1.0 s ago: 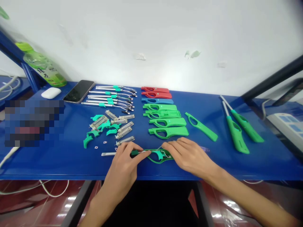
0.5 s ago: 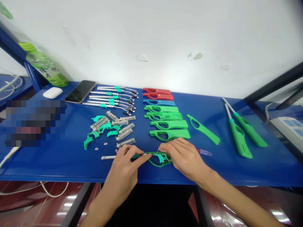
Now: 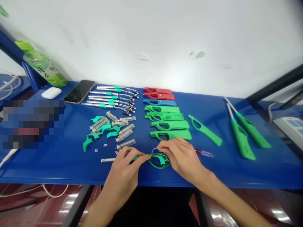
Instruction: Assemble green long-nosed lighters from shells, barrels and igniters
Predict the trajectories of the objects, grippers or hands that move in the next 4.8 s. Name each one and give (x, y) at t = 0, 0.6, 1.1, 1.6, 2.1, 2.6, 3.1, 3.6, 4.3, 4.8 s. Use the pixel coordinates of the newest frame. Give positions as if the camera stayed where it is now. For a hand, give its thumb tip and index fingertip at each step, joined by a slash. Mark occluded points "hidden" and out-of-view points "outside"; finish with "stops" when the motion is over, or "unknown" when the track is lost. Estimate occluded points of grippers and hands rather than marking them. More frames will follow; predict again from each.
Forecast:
clear plastic fuel tank: (126, 144) (126, 144) (126, 144) (126, 144) (127, 144) (160, 175) (173, 167) (182, 160) stops
tiny metal clip: (116, 153) (116, 153) (116, 153) (116, 153) (116, 153) (116, 153) (116, 153) (117, 153) (120, 151) (122, 150)
left hand: (137, 159)/(151, 157) (130, 160)/(153, 154) (131, 161)/(153, 154) (133, 158)/(143, 150) (122, 146)/(121, 143) (146, 175)/(151, 171) (112, 146)/(113, 143) (117, 149)/(115, 152) (117, 148)/(114, 154) (123, 146)/(120, 151)
right hand: (162, 147)/(159, 149) (177, 154)/(167, 154) (177, 155)/(168, 155) (201, 153)/(195, 151) (208, 157)/(201, 155) unknown

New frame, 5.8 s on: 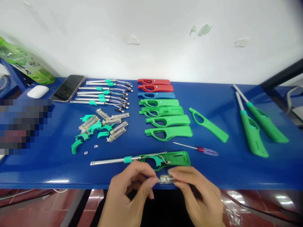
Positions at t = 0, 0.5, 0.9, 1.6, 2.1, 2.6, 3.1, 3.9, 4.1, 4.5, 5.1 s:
green lighter body with metal barrel: (146, 160) (146, 160) (146, 160) (146, 160) (146, 160) (156, 158) stops
clear plastic fuel tank: (167, 180) (168, 181) (168, 180) (166, 185) (166, 185) (181, 156) (176, 155) stops
tiny metal clip: (159, 180) (160, 181) (160, 180) (159, 187) hidden hidden hidden hidden hidden hidden hidden
left hand: (157, 173)/(155, 181) (159, 172)/(153, 182) (157, 171)/(147, 181) (158, 175)/(142, 196) (156, 175)/(148, 191) (160, 152)/(166, 148) (159, 154)/(166, 155) (159, 155)/(166, 156) (160, 156)/(166, 157) stops
right hand: (177, 177)/(171, 178) (178, 180)/(172, 179) (178, 180)/(172, 180) (181, 184)/(168, 182) (179, 184)/(169, 182) (189, 155)/(183, 155) (183, 155)/(177, 153) (183, 156)/(177, 154) (183, 156)/(177, 153) stops

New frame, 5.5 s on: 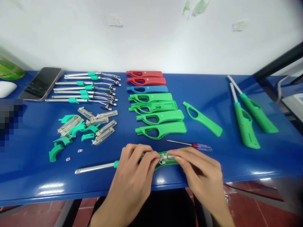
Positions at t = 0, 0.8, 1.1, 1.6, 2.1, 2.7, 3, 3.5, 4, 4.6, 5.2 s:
left hand: (153, 158)/(159, 159) (153, 160)/(159, 161) (153, 160)/(160, 160) (148, 157)/(156, 150) (137, 163)/(144, 157) (138, 161)/(143, 156) (138, 161)/(145, 156) (134, 163)/(146, 160) (135, 166)/(148, 156) (151, 167)/(153, 157) (147, 166)/(156, 157)
right hand: (177, 156)/(168, 155) (177, 157)/(168, 155) (177, 158)/(168, 155) (175, 158)/(169, 155) (175, 155)/(170, 155) (176, 155)/(172, 154) (176, 154)/(171, 152) (175, 154)/(168, 150) (174, 154)/(167, 149) (174, 154)/(171, 153) (174, 153)/(174, 157)

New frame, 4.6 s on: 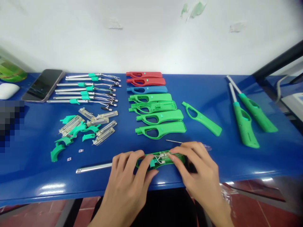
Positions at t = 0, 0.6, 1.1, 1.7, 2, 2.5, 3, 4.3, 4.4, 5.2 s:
green lighter body with metal barrel: (148, 161) (146, 160) (146, 160) (145, 159) (144, 160) (141, 164) (139, 164) (140, 169) (141, 169) (142, 174)
green shell cover half: (203, 119) (203, 119) (203, 119) (204, 117) (213, 118) (161, 162) (157, 161) (158, 169) (159, 170) (164, 175)
left hand: (151, 167)/(153, 156) (148, 165)/(156, 157) (145, 166)/(157, 159) (146, 166)/(155, 157) (147, 168)/(153, 156) (125, 165)/(134, 149) (122, 164)/(135, 156) (120, 169)/(137, 160) (123, 171)/(137, 160) (119, 172)/(137, 159)
right hand: (174, 154)/(171, 153) (173, 152)/(174, 156) (177, 153)/(178, 156) (207, 123)/(205, 116) (221, 129)/(220, 120) (185, 170)/(168, 163) (179, 167)/(163, 161) (170, 175)/(162, 164) (170, 177)/(163, 166) (177, 181)/(169, 170)

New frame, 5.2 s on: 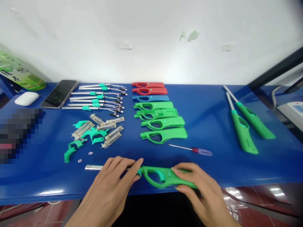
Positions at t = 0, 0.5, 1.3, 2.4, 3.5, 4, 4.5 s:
green lighter body with metal barrel: (148, 175) (150, 181) (151, 184) (146, 177) (147, 180) (150, 178) (140, 168)
green shell cover half: (168, 177) (173, 186) (172, 185) (164, 176) (165, 178) (163, 177) (154, 166)
left hand: (126, 174)/(143, 162) (116, 186)/(148, 171) (120, 188)/(149, 175) (130, 176)/(143, 169) (133, 180)/(149, 170) (138, 177)/(151, 165) (131, 167)/(140, 155)
right hand: (180, 182)/(173, 172) (181, 194)/(172, 177) (179, 191)/(169, 178) (168, 187)/(166, 168) (168, 187)/(166, 177) (167, 181)/(168, 176) (168, 170)/(166, 159)

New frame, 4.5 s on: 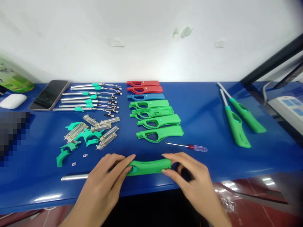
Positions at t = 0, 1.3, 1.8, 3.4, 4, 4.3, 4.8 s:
green lighter body with metal barrel: (136, 168) (125, 171) (125, 171) (134, 169) stops
green shell cover half: (151, 165) (141, 168) (141, 168) (143, 166) (152, 163) stops
screwdriver with red and purple handle: (191, 147) (191, 147) (191, 149) hidden (196, 176) (192, 173) (187, 177)
left hand: (127, 168)/(136, 155) (94, 152)/(98, 149) (95, 146)/(98, 144) (127, 163)/(128, 170) (146, 170)/(152, 170) (145, 171)/(150, 170) (144, 174)/(150, 171)
right hand: (164, 169)/(162, 158) (204, 148)/(203, 148) (192, 151)/(194, 146) unknown

